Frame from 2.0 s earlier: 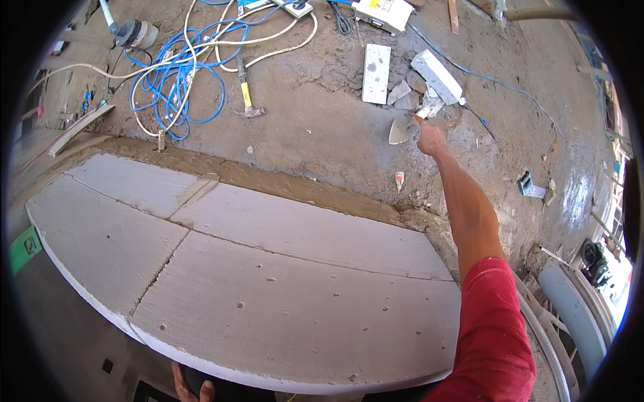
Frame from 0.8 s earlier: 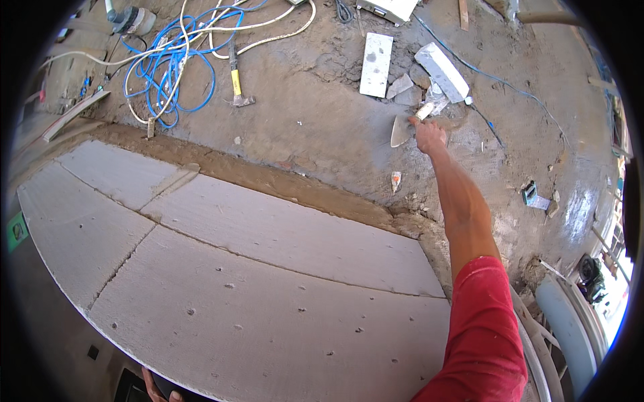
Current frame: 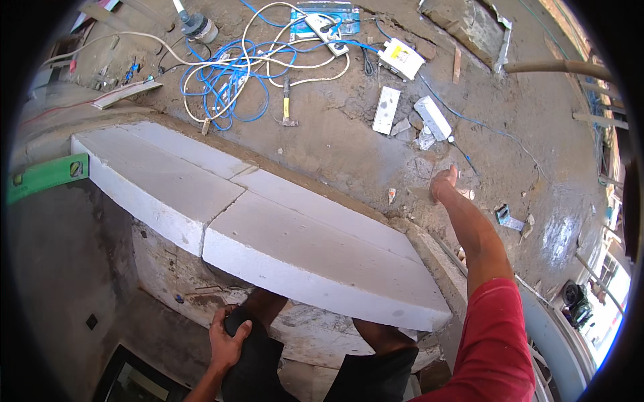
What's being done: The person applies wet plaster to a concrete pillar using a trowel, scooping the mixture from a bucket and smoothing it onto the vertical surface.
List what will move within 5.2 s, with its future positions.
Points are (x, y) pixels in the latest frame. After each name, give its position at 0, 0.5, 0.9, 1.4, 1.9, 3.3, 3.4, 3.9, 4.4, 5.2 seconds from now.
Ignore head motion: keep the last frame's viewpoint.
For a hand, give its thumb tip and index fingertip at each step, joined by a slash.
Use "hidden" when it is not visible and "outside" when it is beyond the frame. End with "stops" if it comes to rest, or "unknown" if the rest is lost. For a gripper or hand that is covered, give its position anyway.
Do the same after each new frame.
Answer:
pointed trowel with pale handle: (449, 187) (277, 235) outside outside outside (438, 356) (441, 357) (438, 362) (423, 383) (428, 382)
bucket of lumpy mortar: hidden hidden (383, 316) (383, 316) (383, 316) (383, 316) (383, 315) (391, 323) (437, 335) (443, 332)
bucket of smooth wet plaster: hidden (436, 334) (436, 334) (436, 334) (436, 334) (436, 334) (436, 334) (432, 342) (415, 372) (428, 375)
left hand: (248, 324)/(237, 312) (253, 378)/(281, 354) outside outside outside (395, 339)/(387, 331) (399, 330)/(392, 325) (398, 339)/(395, 344) (440, 350)/(436, 351) (410, 366)/(405, 349)
right hand: (443, 198)/(442, 185) (267, 258)/(281, 242) outside/(318, 400) outside outside (439, 354)/(437, 350) (441, 354)/(439, 351) (438, 360)/(434, 361) (421, 381)/(416, 382) (424, 386)/(418, 389)

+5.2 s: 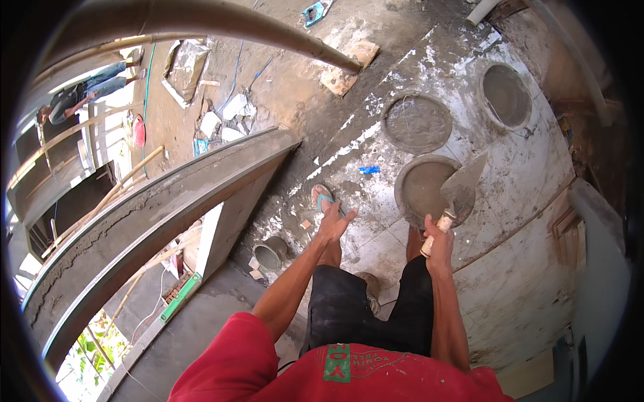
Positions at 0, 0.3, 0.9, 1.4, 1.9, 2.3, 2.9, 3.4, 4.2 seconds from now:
pointed trowel with pale handle: (456, 198) (416, 182) (402, 165) (402, 198) (385, 207) (405, 193) (401, 187) (392, 211) (394, 184)
bucket of smooth wet plaster: (431, 191) (386, 190) (373, 189) stops
left hand: (355, 212)/(339, 201) (327, 265)/(309, 254) (306, 257)/(297, 242) (317, 262)/(308, 245) stops
right hand: (428, 215)/(429, 225) (392, 197)/(394, 206) (402, 188)/(411, 188) (407, 215)/(416, 213) (384, 222)/(388, 222) (400, 208)/(405, 207) (396, 203)/(402, 203) (389, 225)/(397, 222) (395, 194)/(399, 194)

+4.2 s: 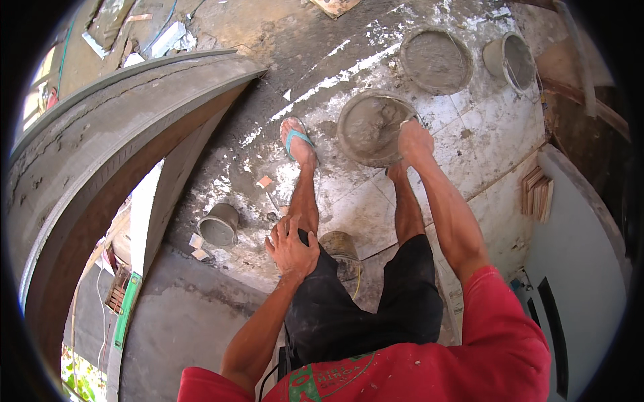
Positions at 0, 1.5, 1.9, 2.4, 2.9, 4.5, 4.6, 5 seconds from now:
pointed trowel with pale handle: (404, 125) (411, 155) (416, 155) (397, 143) (399, 158) (275, 123) (289, 120) (416, 161)
left hand: (310, 236)/(296, 216) (308, 238)/(295, 218) (325, 231)/(315, 210) (312, 234)/(299, 214) (309, 237)/(295, 217) (310, 237)/(295, 217) (311, 237)/(296, 217) (315, 237)/(304, 217)
right hand: (407, 137)/(408, 137) (407, 177)/(410, 179) (406, 182)/(407, 181) (391, 160)/(396, 160) (399, 172)/(406, 178) (289, 165)/(294, 148) (300, 167)/(306, 151) (417, 185)/(419, 183)

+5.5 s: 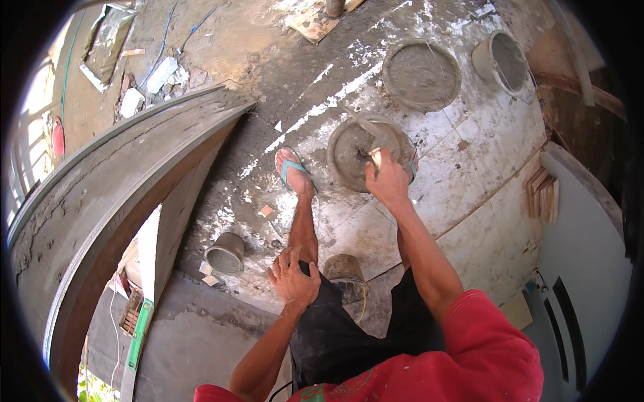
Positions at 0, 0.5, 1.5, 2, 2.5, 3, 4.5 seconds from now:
pointed trowel with pale handle: (369, 136) (349, 133) (405, 169) (389, 177) (342, 104) (289, 74) (399, 167)
left hand: (312, 266)/(298, 247) (315, 265)/(300, 248) (315, 269)/(301, 252) (315, 269)/(303, 252) (306, 264)/(293, 246) (284, 256)/(269, 238) (347, 279)/(318, 262)
right hand: (373, 168)/(382, 155) (364, 157)/(365, 134) (404, 188)/(413, 185) (388, 189)/(396, 191) (352, 129)/(355, 132) (290, 100)/(295, 91) (409, 183)/(407, 181)

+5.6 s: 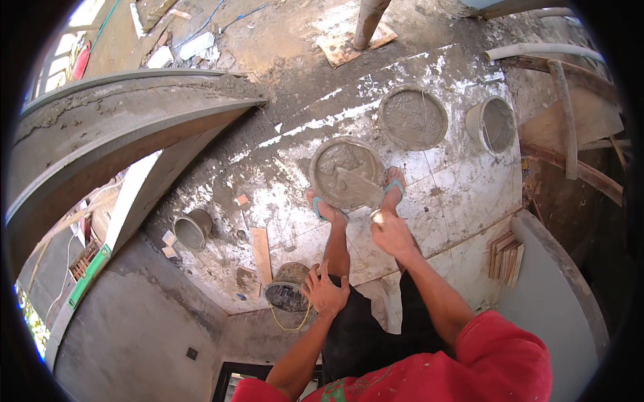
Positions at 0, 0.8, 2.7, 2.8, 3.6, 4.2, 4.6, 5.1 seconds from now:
pointed trowel with pale handle: (364, 193) (357, 191) (353, 194) (360, 195) (296, 53) (371, 186) (354, 176) (355, 187)
left hand: (344, 279)/(325, 261) (352, 285)/(337, 267) stops
right hand: (373, 225)/(379, 219) (359, 204)/(362, 204) (358, 202)/(363, 200) (361, 204)/(366, 199) (264, 116)/(274, 94) (379, 209)/(384, 201) (361, 192)/(366, 186) (364, 201)/(367, 197)

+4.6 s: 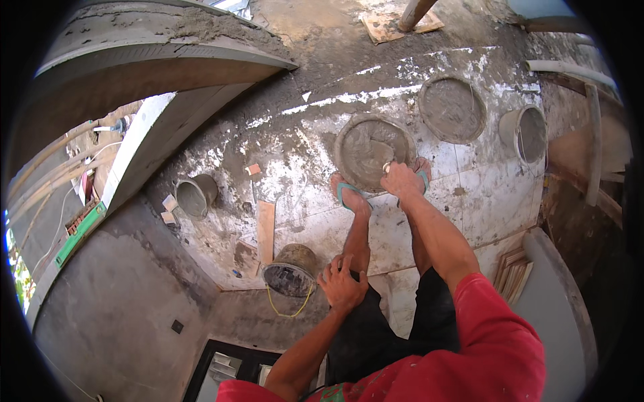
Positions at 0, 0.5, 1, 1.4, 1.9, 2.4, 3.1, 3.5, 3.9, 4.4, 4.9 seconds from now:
pointed trowel with pale handle: (385, 158) (387, 169) (405, 5) (280, 137) (487, 160) (494, 79) (507, 52) (422, 143) (403, 112) (421, 70) (464, 87)
bucket of lumpy mortar: (452, 110) (452, 110) (452, 110) (452, 110) (452, 110) (457, 103) (498, 77) stops
bucket of smooth wet plaster: (373, 153) (373, 153) (373, 153) (373, 153) (373, 153) (373, 153) (373, 153) (373, 153) (387, 143) (426, 88) (427, 88)
left hand: (363, 274)/(352, 256) (363, 272)/(352, 253) (361, 271)/(350, 252) (363, 275)/(347, 257) (362, 271)/(351, 253) (363, 270)/(352, 252) (371, 269)/(358, 251) (371, 267)/(357, 247) (368, 265)/(355, 245) (364, 259)/(350, 240) (376, 261)/(351, 238)
right hand: (390, 177)/(396, 172) (395, 185)/(398, 182) (376, 40)/(381, 37) (293, 181)/(293, 164) (464, 168)/(460, 168) (485, 92)/(482, 104) (508, 76)/(515, 81) (421, 164)/(428, 155) (390, 133)/(390, 144) (423, 91)/(429, 96) (483, 112)/(485, 106)

